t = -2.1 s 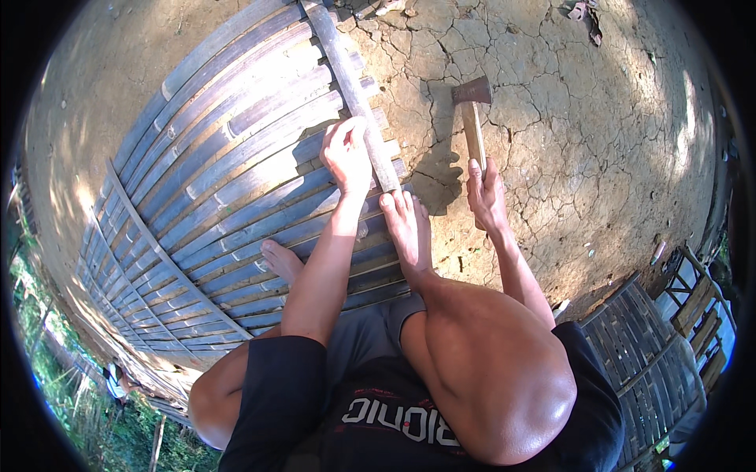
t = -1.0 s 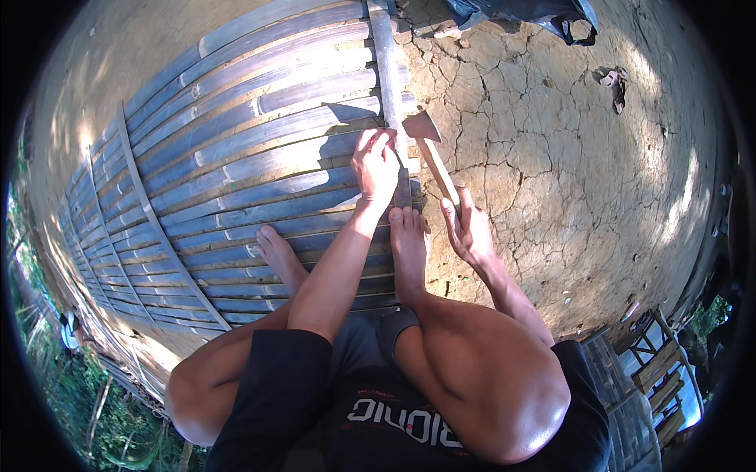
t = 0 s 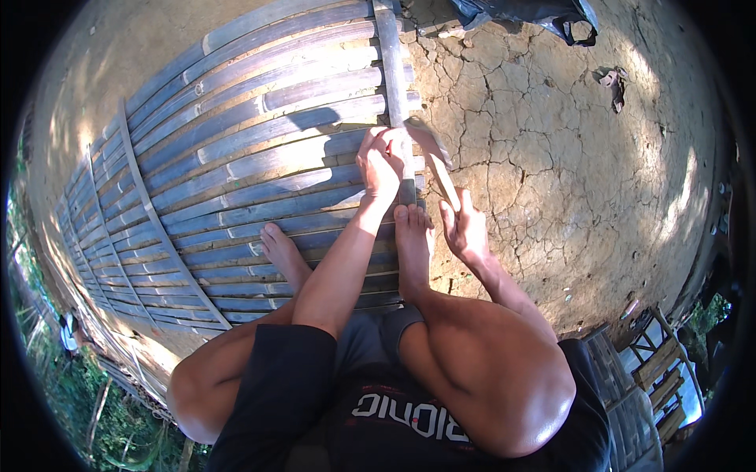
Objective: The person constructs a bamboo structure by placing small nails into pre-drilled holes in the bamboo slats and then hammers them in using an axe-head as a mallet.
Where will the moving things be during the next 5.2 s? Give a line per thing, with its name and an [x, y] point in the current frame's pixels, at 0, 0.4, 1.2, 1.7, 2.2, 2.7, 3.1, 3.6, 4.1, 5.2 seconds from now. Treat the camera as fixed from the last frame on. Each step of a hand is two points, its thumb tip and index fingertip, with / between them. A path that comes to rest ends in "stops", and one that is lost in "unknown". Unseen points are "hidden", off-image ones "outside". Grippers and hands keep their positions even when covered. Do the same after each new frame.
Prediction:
small axe with wooden handle: [437, 165] [454, 150] [436, 163] [451, 177] [440, 155] [452, 158] [442, 164] [444, 161] [430, 163] [453, 180]
left hand: [393, 137]/[396, 132] [376, 138]/[374, 130] [375, 140]/[366, 133] [368, 136]/[358, 131] [374, 136]/[360, 135] [369, 135]/[361, 132] [369, 136]/[359, 134] [363, 141]/[357, 138] [363, 139]/[358, 135] [371, 138]/[358, 137]
right hand: [443, 201]/[451, 192] [456, 194]/[462, 194] [449, 202]/[457, 197] [449, 198]/[454, 188] [448, 190]/[456, 179] [448, 194]/[455, 187] [447, 200]/[453, 185] [443, 201]/[451, 201] [432, 199]/[442, 198] [464, 203]/[473, 190]

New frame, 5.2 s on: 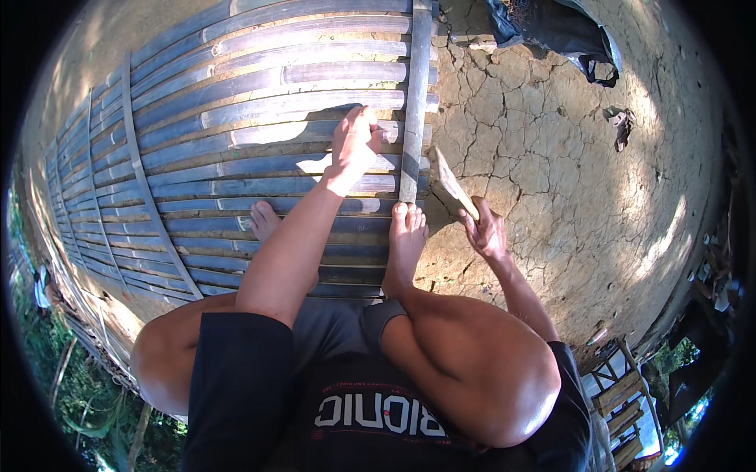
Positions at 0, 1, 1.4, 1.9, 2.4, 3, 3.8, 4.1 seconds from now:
small axe with wooden handle: [452, 186] [447, 153] [454, 173] [448, 162] [444, 158] [466, 194] [447, 136] [434, 140]
right hand: [460, 210]/[470, 199] [489, 166]/[486, 146] [476, 191]/[483, 179] [456, 194]/[464, 185] [446, 192]/[454, 192] [440, 205]/[446, 198] [429, 183]/[437, 181] [429, 181]/[437, 185]

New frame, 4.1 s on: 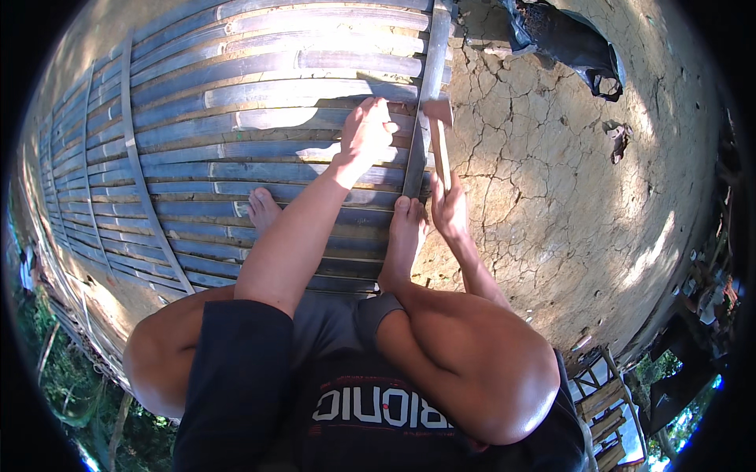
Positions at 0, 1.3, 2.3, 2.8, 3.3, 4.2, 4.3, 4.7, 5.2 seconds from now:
small axe with wooden handle: [439, 139] [454, 150] [467, 164] [443, 143] [431, 154] [535, 183] stops
left hand: [392, 121]/[382, 118] [389, 123]/[385, 114] [382, 122]/[374, 103] [383, 119]/[372, 104] [378, 123]/[369, 109] [317, 102]/[324, 74] [329, 100]/[331, 76] [335, 98]/[341, 78] [340, 98]/[343, 74]
right hand: [432, 179]/[439, 184] [440, 185]/[442, 182] [437, 192]/[441, 187] [435, 187]/[443, 190] [431, 190]/[438, 193] [486, 153]/[498, 138] [457, 124]/[465, 103] [448, 110]/[450, 90] [450, 108]/[453, 88]

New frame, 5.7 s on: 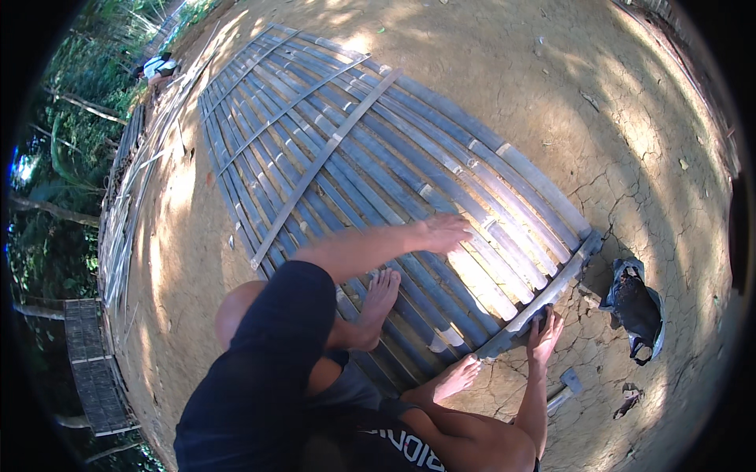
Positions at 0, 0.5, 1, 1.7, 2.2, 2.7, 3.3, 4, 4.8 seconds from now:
left hand: [456, 248]/[469, 237] [348, 249]/[351, 235] [326, 211]/[322, 194] [308, 195]/[305, 175] [307, 197]/[305, 177] [301, 194]/[300, 174] [392, 170]/[403, 151] [464, 275]/[479, 267] [468, 279]/[483, 269]
right hand: [537, 320]/[549, 307] [539, 321]/[549, 307] [549, 326]/[556, 315] [543, 273]/[548, 264] [524, 304]/[531, 297] [509, 307]/[518, 301] [489, 351]/[510, 341] [513, 338]/[529, 324] [517, 339]/[532, 326]

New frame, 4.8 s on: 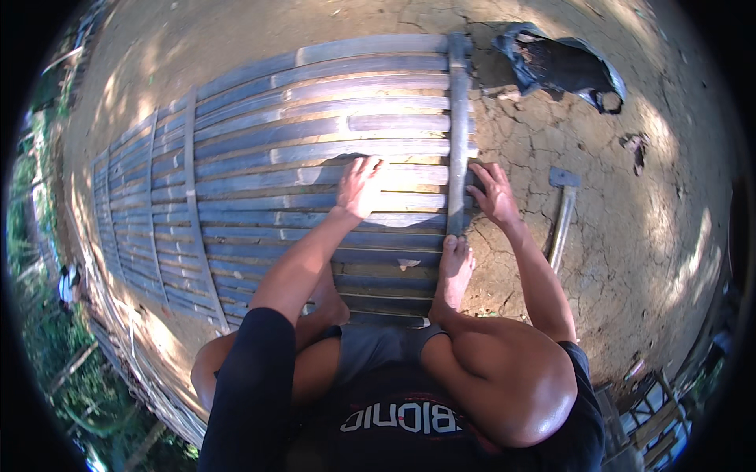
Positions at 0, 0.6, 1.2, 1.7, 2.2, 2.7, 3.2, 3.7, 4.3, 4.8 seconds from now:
small metal nail: hidden hidden hidden hidden [459, 237] hidden hidden hidden hidden [440, 199]
left hand: [379, 183]/[382, 163] [380, 195]/[383, 172] [388, 190]/[390, 173] [403, 176]/[402, 164] [449, 248]/[456, 240] [438, 215]/[441, 214] [429, 204]/[428, 202] [426, 203]/[424, 200] [426, 203]/[425, 200] [438, 206]/[437, 196]
right hand: [472, 188]/[474, 164] [536, 69]/[537, 69] [530, 51]/[531, 52] [563, 59]/[559, 60] [463, 231]/[470, 226] [493, 237]/[497, 233] [470, 220]/[476, 210] [466, 206]/[468, 191] [466, 207]/[467, 192] [551, 218]/[572, 210]

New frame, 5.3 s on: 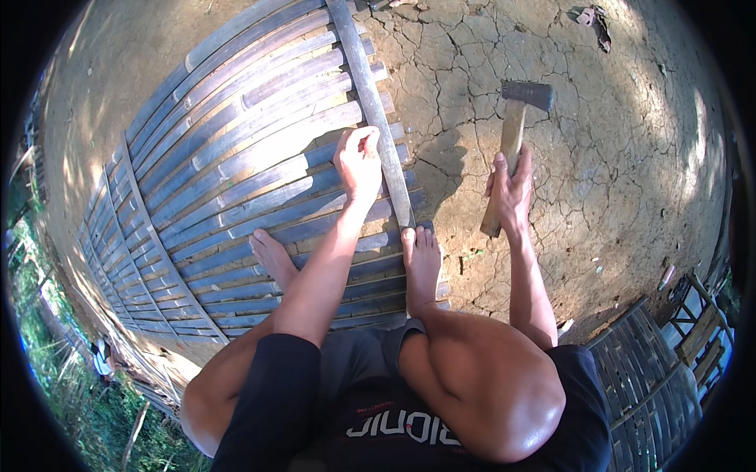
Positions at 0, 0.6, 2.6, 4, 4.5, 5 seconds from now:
small axe with wooden handle: [514, 133] [425, 149] [419, 153] [441, 148] [407, 157] [427, 153]
left hand: [375, 131]/[373, 130] [374, 139]/[374, 133] [349, 152]/[346, 141] [353, 148]/[350, 138] stops
right hand: [500, 153]/[512, 143] [437, 192]/[446, 164] [433, 192]/[438, 161] [444, 185]/[448, 160] [429, 196]/[438, 169] [429, 186]/[435, 162]

